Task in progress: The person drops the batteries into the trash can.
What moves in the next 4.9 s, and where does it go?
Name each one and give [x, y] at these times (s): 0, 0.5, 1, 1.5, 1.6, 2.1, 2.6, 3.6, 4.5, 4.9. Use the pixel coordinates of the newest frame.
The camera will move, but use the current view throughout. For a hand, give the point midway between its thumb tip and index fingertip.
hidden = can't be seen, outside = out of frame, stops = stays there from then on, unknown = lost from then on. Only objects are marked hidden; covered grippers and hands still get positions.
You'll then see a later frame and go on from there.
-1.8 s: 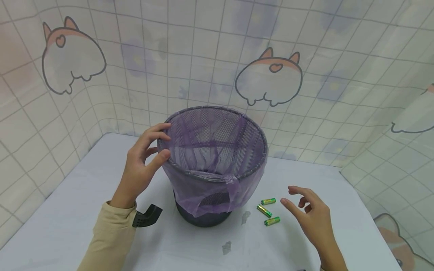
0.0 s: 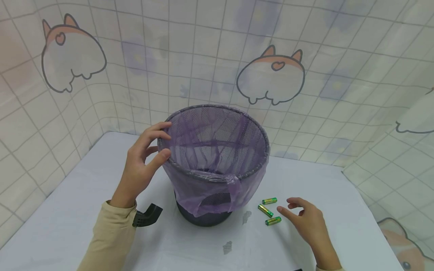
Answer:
green and gold battery: [273, 221] [273, 221] [273, 221] [273, 221] [273, 221] [274, 220] [274, 219] [274, 218] [275, 211] [276, 209]
right hand: [279, 201] [276, 205] [273, 208] [270, 213] [270, 214] [268, 215] [268, 215] [269, 216] [270, 209] [271, 205]

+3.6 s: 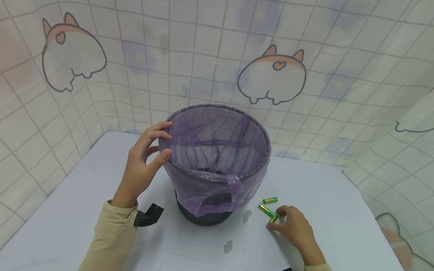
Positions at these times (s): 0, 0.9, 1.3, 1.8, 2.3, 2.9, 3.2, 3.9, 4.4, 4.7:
green and gold battery: [275, 218] [276, 211] [277, 208] [280, 200] [283, 194] [284, 193] [284, 192] [283, 190] [282, 186] [283, 183]
right hand: [269, 216] [270, 208] [271, 205] [275, 198] [279, 192] [280, 192] [279, 191] [279, 188] [278, 184] [279, 183]

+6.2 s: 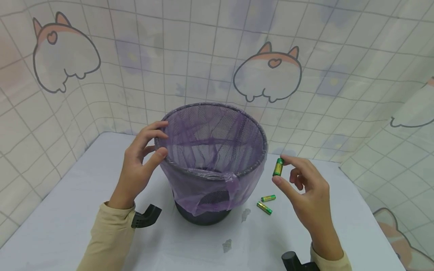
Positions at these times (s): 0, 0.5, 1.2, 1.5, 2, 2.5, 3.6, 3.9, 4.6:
green and gold battery: [278, 168] [277, 164] [272, 160] [270, 158] [266, 156] [264, 153] hidden hidden hidden
right hand: [274, 168] [274, 165] [270, 160] [267, 159] [263, 156] [261, 154] [259, 153] [260, 153] [266, 157]

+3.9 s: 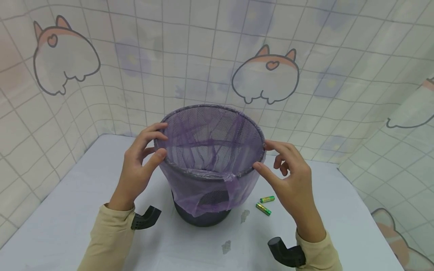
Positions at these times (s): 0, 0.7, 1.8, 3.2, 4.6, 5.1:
right hand: [258, 154] [264, 158] [270, 165] [274, 171] stops

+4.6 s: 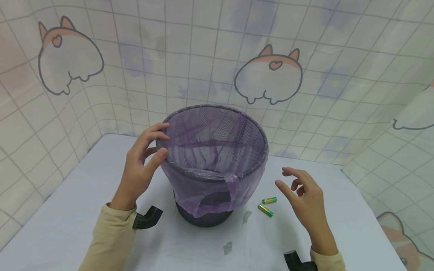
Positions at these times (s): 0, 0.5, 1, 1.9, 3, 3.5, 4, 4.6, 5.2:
right hand: [277, 175] [275, 175] [275, 176] [273, 178] [269, 185] [269, 190] [269, 192] [267, 195] [267, 198]

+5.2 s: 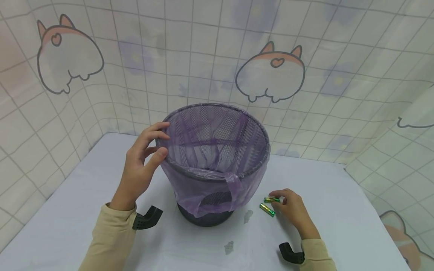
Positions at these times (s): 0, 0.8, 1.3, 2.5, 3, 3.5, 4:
green and gold battery: [271, 199] [273, 198] [274, 194] [275, 188] [275, 186] [277, 183] [279, 181]
right hand: [269, 197] [269, 196] [271, 193] [273, 188] [273, 186] [276, 183] [277, 182]

